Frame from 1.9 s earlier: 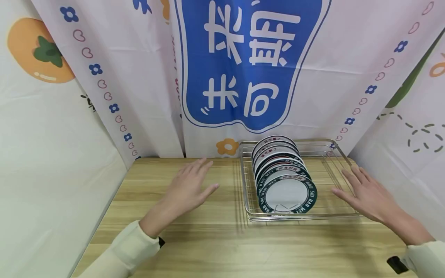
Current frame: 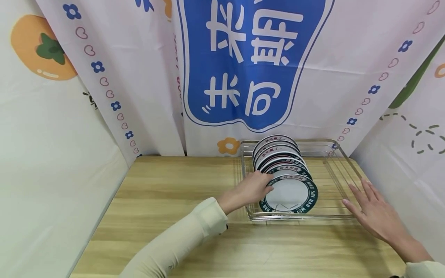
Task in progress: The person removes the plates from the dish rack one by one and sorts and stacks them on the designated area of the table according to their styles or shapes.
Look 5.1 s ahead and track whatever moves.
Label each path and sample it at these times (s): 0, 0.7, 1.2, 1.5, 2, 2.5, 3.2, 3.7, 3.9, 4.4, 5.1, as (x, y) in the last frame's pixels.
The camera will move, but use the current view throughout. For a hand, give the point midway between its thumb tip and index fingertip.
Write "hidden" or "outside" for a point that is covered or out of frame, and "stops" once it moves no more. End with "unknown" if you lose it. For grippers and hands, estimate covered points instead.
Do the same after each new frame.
white plate with green lettered rim: (289, 194) (288, 195) (285, 189) (283, 181) (250, 166) (213, 161) (211, 167) (215, 172) stops
left hand: (267, 187) (264, 190) (260, 187) (255, 182) (225, 169) (190, 166) (191, 172) (196, 175) (197, 177) (196, 180) (192, 178)

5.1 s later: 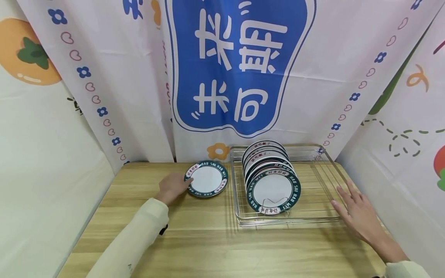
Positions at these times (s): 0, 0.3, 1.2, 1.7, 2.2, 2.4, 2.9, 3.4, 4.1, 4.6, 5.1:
white plate with green lettered rim: (273, 191) (273, 191) (273, 191) (273, 191) (272, 192) (271, 192) (271, 194) (270, 190) (266, 174) (242, 153) (205, 147)
left hand: (182, 184) (181, 178) (232, 172) (255, 177) (258, 182) (261, 179) (258, 187) (256, 186) (246, 172) (223, 150) (186, 147)

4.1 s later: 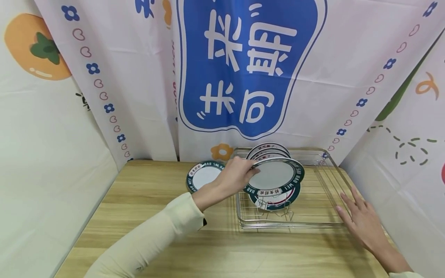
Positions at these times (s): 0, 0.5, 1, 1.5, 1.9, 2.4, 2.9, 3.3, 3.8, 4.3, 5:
white plate with green lettered rim: (273, 176) (250, 154) (211, 147) (195, 161) (195, 171) (199, 176) (202, 177) (206, 178) stops
left hand: (250, 173) (229, 151) (191, 146) (177, 159) (177, 169) (181, 174) (182, 177) (184, 179) (188, 180) (186, 177) (199, 162)

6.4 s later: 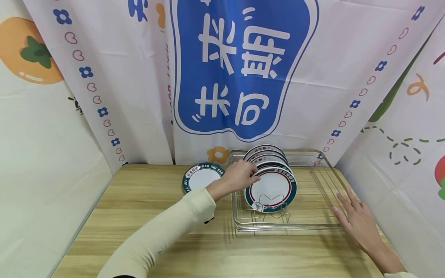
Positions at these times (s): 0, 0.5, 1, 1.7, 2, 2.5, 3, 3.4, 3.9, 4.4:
green-rimmed plate with red ring: (270, 189) (271, 189) (271, 189) (270, 176) (264, 160) (223, 142) (168, 149) (145, 157) (143, 175) (146, 180)
left hand: (251, 179) (251, 180) (250, 182) (247, 172) (239, 160) (200, 142) (149, 152) (125, 161) (123, 180) (126, 185)

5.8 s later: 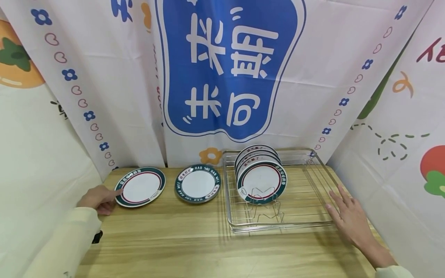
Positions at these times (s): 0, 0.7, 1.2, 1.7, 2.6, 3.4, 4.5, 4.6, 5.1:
green-rimmed plate with red ring: (261, 182) (261, 182) (261, 182) (261, 182) (262, 182) (263, 181) (259, 164) (257, 161) (233, 149)
left hand: (111, 196) (130, 168) (185, 162) (226, 169) (244, 176) (243, 177) (234, 166) (232, 164) (213, 150)

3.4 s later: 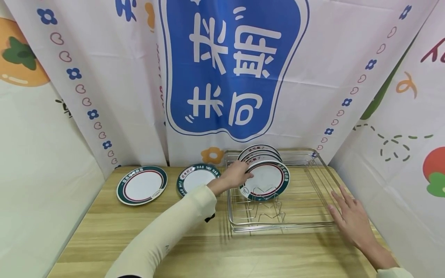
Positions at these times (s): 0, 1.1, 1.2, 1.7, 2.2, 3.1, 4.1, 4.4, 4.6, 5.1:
green-rimmed plate with red ring: (264, 181) (261, 163) (260, 160) (236, 147) (196, 149) (134, 163) (128, 186) (129, 186) (131, 186) (135, 186)
left hand: (245, 177) (236, 165) (233, 163) (215, 149) (176, 154) (114, 171) (107, 192) (107, 193) (107, 192) (113, 195)

